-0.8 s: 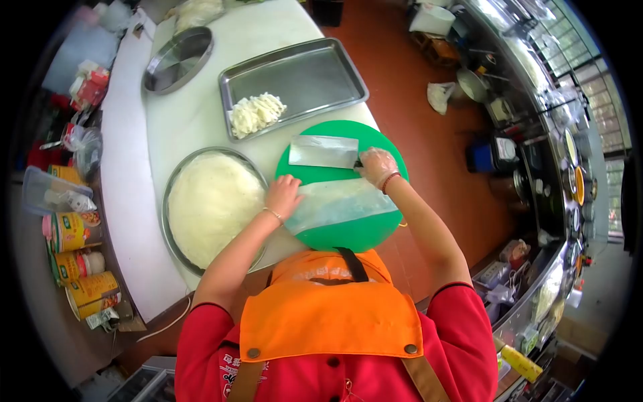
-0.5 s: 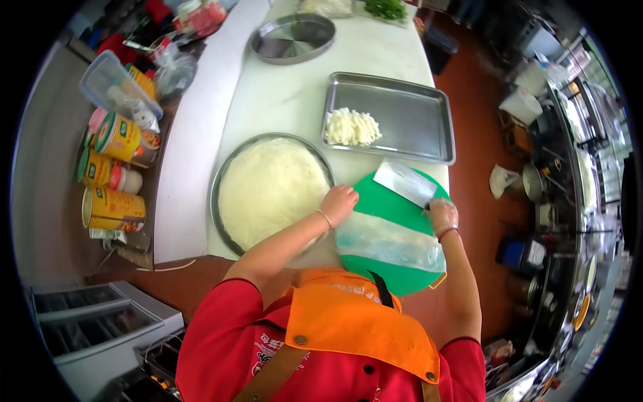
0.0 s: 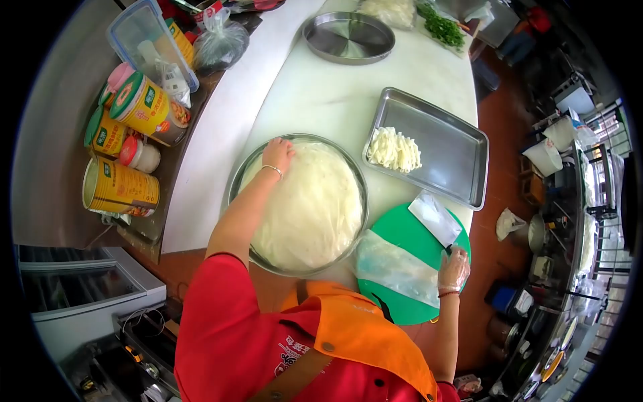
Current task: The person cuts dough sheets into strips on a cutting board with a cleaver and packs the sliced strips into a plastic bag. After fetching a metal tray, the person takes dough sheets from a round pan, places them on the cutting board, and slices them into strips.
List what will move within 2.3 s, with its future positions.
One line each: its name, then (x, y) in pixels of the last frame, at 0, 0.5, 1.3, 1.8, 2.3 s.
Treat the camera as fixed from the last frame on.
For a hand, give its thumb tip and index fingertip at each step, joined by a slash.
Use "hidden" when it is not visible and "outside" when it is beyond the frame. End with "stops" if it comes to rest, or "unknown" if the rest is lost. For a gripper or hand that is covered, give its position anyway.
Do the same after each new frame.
thin translucent dough sheet: (304, 207) (304, 207) (307, 212) (307, 231) (284, 232)
left hand: (292, 152)/(289, 148) (288, 130)/(287, 131) (312, 168)/(309, 166) (294, 210)/(294, 200) (238, 218)/(245, 211)
right hand: (447, 256)/(454, 250) (434, 264)/(438, 257) (404, 238)/(406, 228) (324, 200)/(321, 198) (331, 234)/(326, 231)

